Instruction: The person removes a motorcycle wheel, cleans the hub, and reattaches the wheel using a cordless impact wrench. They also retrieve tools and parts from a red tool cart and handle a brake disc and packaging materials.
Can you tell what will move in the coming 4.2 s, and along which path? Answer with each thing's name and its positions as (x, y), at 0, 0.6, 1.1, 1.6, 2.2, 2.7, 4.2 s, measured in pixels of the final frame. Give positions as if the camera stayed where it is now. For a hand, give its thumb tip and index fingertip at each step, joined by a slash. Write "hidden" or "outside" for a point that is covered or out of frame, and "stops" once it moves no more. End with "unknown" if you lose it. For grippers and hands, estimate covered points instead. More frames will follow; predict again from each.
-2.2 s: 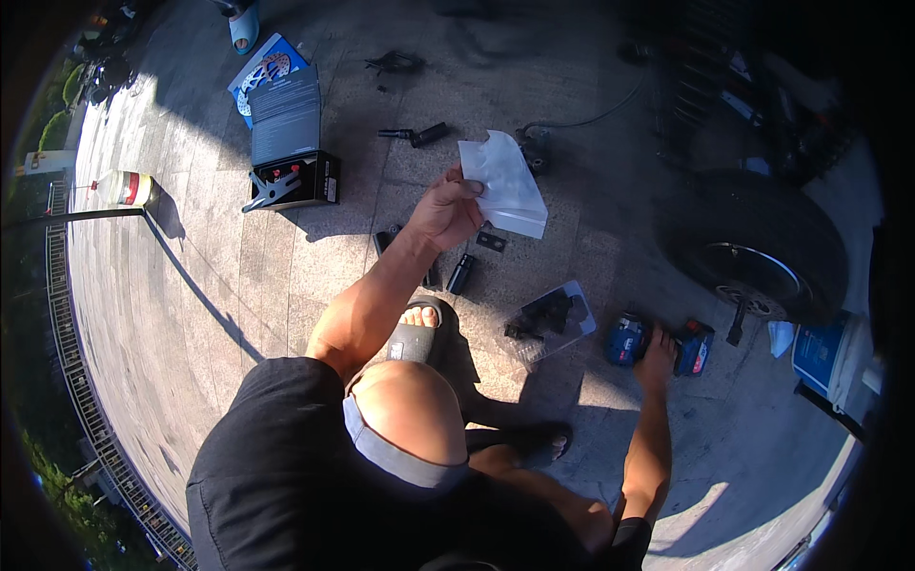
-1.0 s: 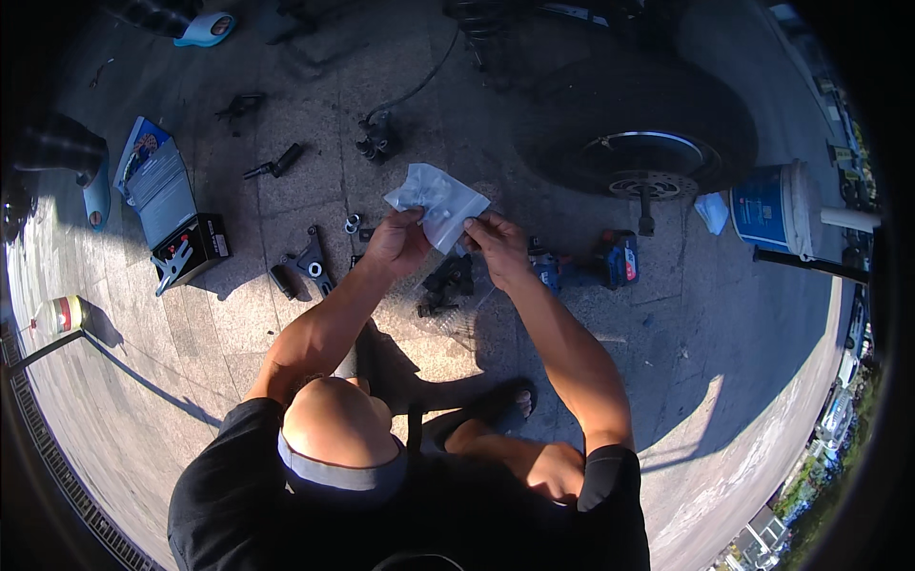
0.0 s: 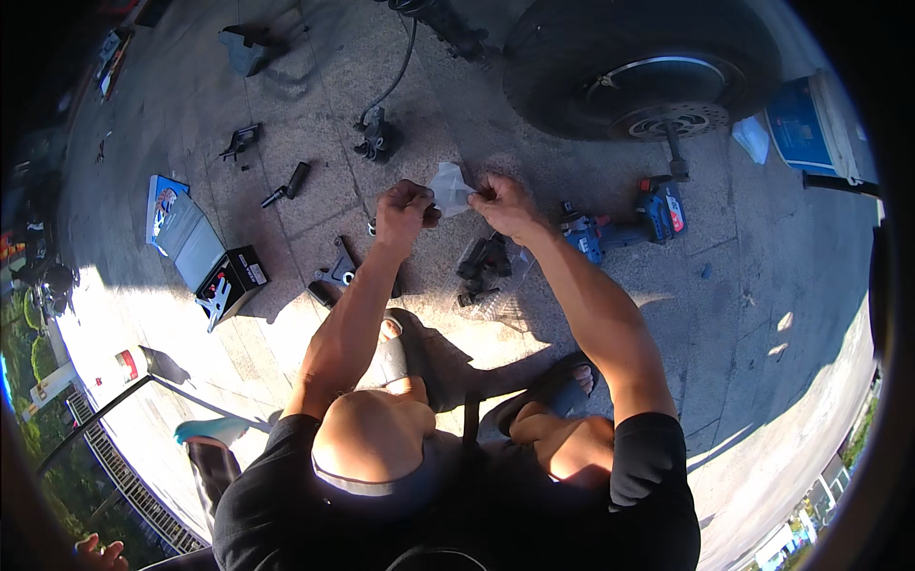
small translucent plastic parts bag: (449, 190) (449, 186) (465, 189) (453, 186) (452, 183) (428, 188) (437, 198)
blue cordless impact wrench: (620, 227) (620, 227) (620, 227) (620, 227) (620, 227) (620, 227) (620, 256)
left hand: (426, 192)/(429, 194) (428, 203)/(421, 205) (438, 180)/(431, 179) (420, 194)/(420, 185) (413, 179)/(414, 165) (387, 187)/(373, 171) (498, 168)/(491, 158)
right hand: (468, 196)/(474, 197) (469, 191)/(480, 186) (493, 195)/(494, 188) (465, 207)/(469, 198) (462, 201)/(463, 195) (542, 206)/(542, 191) (592, 263)/(606, 229)

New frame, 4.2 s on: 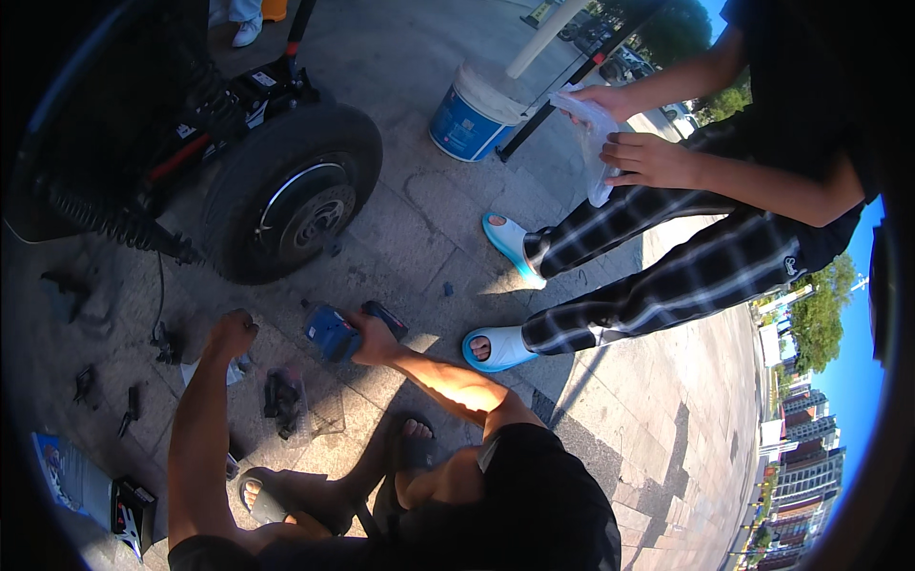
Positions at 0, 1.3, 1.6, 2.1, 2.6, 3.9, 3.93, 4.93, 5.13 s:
blue cordless impact wrench: (353, 330) (358, 305) (367, 291) (361, 286) (359, 291) (358, 298) (359, 298) (380, 313) (383, 313)
dark hex bit socket: hidden (339, 253) (338, 252) (339, 247) (340, 250) (336, 248) (336, 248) (357, 264) (357, 265)
left hand: (253, 329)/(247, 325) (333, 234)/(336, 240) (334, 235)/(336, 241) (331, 233)/(337, 242) (334, 236)/(337, 243) (311, 226)/(316, 228) (312, 226)/(315, 227) (325, 236)/(335, 235) (319, 238)/(332, 236)
right hand: (344, 349)/(336, 320) (343, 307)/(344, 300) (357, 304)/(356, 298) (345, 295)/(347, 288) (339, 296)/(343, 291) (338, 303)/(337, 296) (338, 303)/(338, 296) (369, 320)/(369, 310) (372, 321)/(372, 310)

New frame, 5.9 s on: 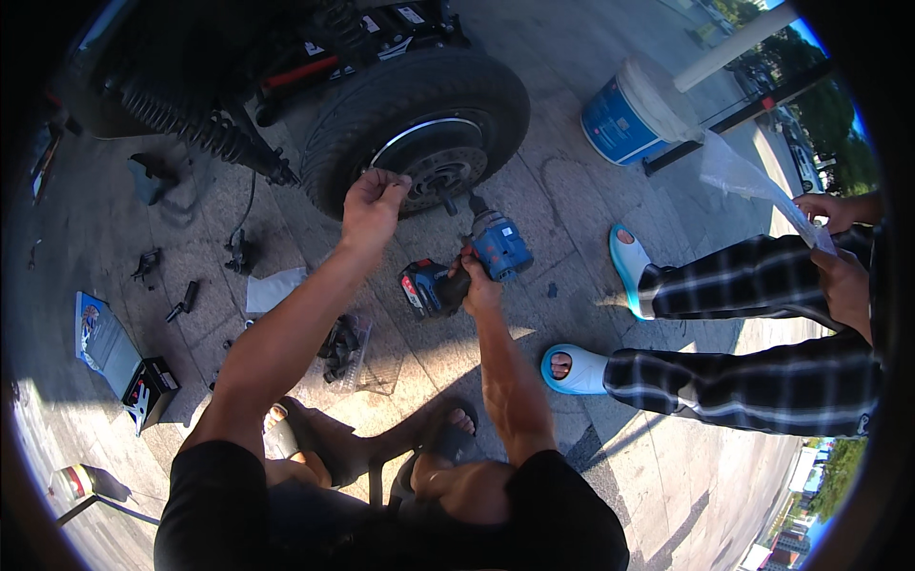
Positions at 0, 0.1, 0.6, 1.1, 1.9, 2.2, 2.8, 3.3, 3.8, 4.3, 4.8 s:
blue cordless impact wrench: (472, 264) (471, 264) (470, 266) (470, 263) (456, 269) (459, 269) (474, 277) (440, 284) (440, 285) (440, 282) (422, 287)
dark hex bit socket: (476, 204) (476, 204) (471, 208) (470, 209) (473, 206) (473, 209) (483, 220) (444, 226) stops
left hand: (407, 175)/(404, 181) (398, 148)/(392, 149) (447, 92)/(412, 38) (439, 102)/(414, 42) (447, 102)/(414, 50) (449, 104)/(415, 51) (449, 103)/(411, 49) (449, 100)/(408, 46) (449, 100)/(406, 46) (449, 98)/(406, 49) (451, 98)/(413, 45)
right hand: (465, 258)/(466, 248) (464, 259)/(465, 248) (458, 263)/(460, 249) (453, 260)/(456, 251) (450, 259)/(449, 251) (449, 260)/(447, 246) (462, 275)/(466, 261) (429, 280)/(429, 265) (432, 280)/(431, 264) (431, 273)/(437, 262) (424, 275)/(430, 268)

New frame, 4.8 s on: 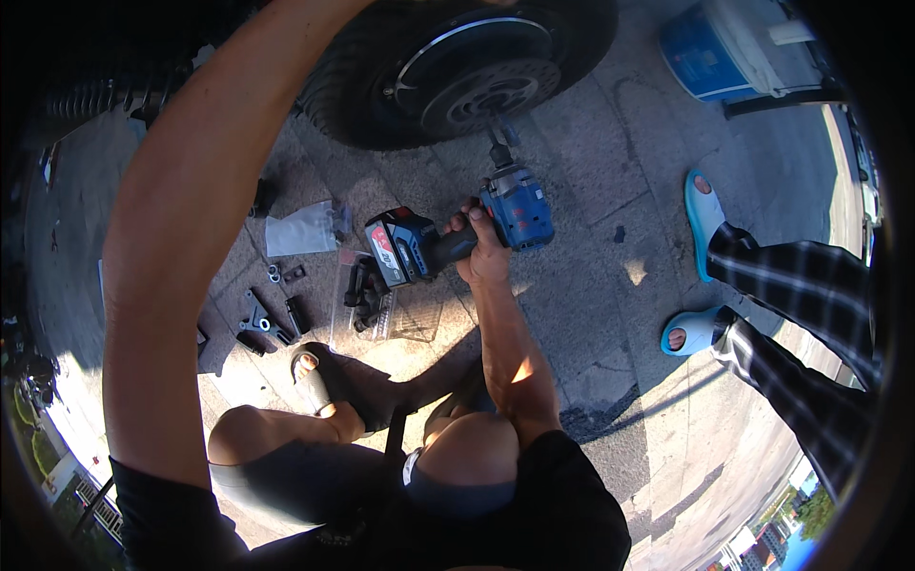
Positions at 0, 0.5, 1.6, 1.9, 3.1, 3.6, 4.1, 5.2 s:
blue cordless impact wrench: (469, 228) (484, 230) (507, 238) (516, 253) (534, 209) (523, 205) (526, 196) (506, 212)
dark hex bit socket: (499, 153) (505, 156) (509, 163) (521, 178) (533, 133) (518, 139) (501, 133) (512, 140)
left hand: outside outside (485, 121)/(489, 123) (491, 137)/(497, 138) outside outside outside (512, 1)/outside
right hand: (472, 214)/(480, 204) (480, 220)/(487, 206) (489, 230)/(494, 214) (509, 252)/(512, 233) (520, 207)/(528, 186) (506, 204)/(513, 185) (513, 204)/(524, 182) (484, 201)/(490, 193)

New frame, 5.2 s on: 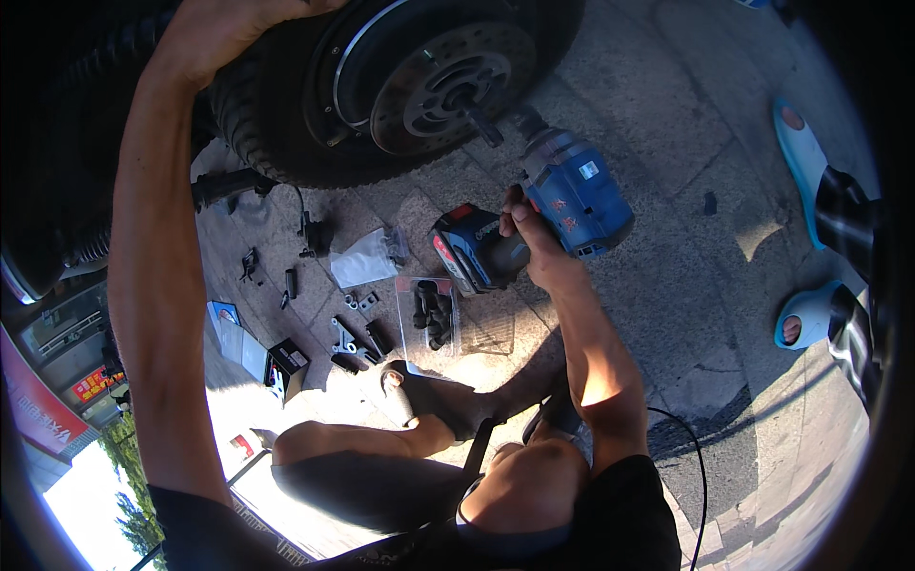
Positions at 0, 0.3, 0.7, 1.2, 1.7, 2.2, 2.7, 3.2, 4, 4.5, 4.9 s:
blue cordless impact wrench: (540, 214) (538, 213) (543, 210) (542, 210) (590, 255) (627, 283) (638, 293) (631, 298) (638, 287) stops
dark hex bit socket: (528, 123) (528, 117) (529, 117) (530, 114) (527, 122) (495, 111) (498, 108) (582, 113) hidden hidden hidden
left hand: outside outside outside outside outside (536, 111)/(520, 137) (532, 141)/(511, 130) (386, 334)/(381, 319) (327, 555)/(340, 551) (295, 561)/(308, 560) (184, 485)/(190, 484)
right hand: (510, 208)/(516, 197) (514, 206)/(523, 186) (517, 207)/(526, 193) (518, 210)/(526, 180) (575, 260)/(581, 229) (596, 306)/(604, 283) (611, 300)/(626, 248) (608, 309)/(621, 258) (479, 550)/(482, 523) (336, 550)/(355, 536) (199, 444)/(210, 436)

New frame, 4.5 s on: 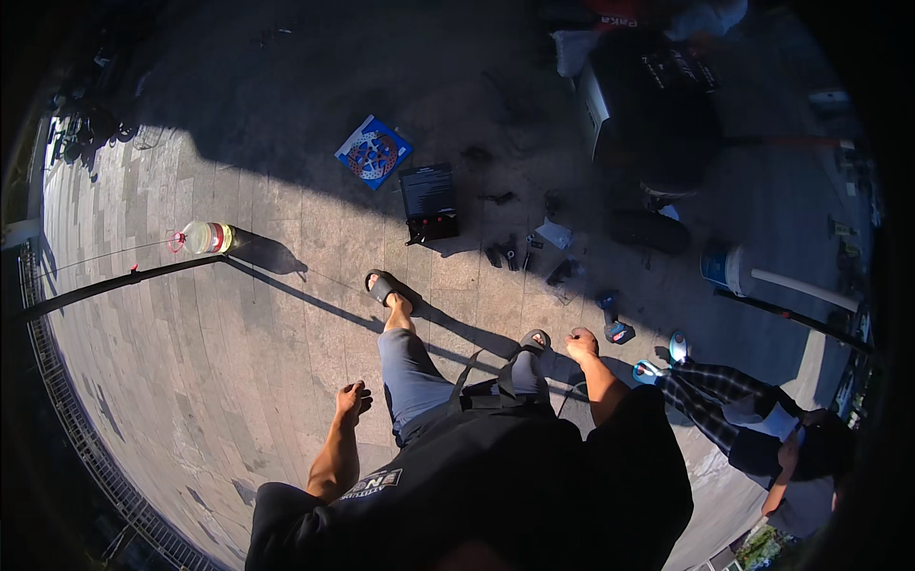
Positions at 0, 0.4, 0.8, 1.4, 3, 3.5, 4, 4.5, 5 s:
left hand: (362, 382)/(364, 385) (225, 237)/(231, 241) (214, 185)/(218, 193) (155, 100)/(155, 104) outside outside unknown
right hand: (566, 337)/(572, 333) (419, 228)/(431, 231) (276, 107)/(285, 108) (262, 58)/(268, 60) outside unknown

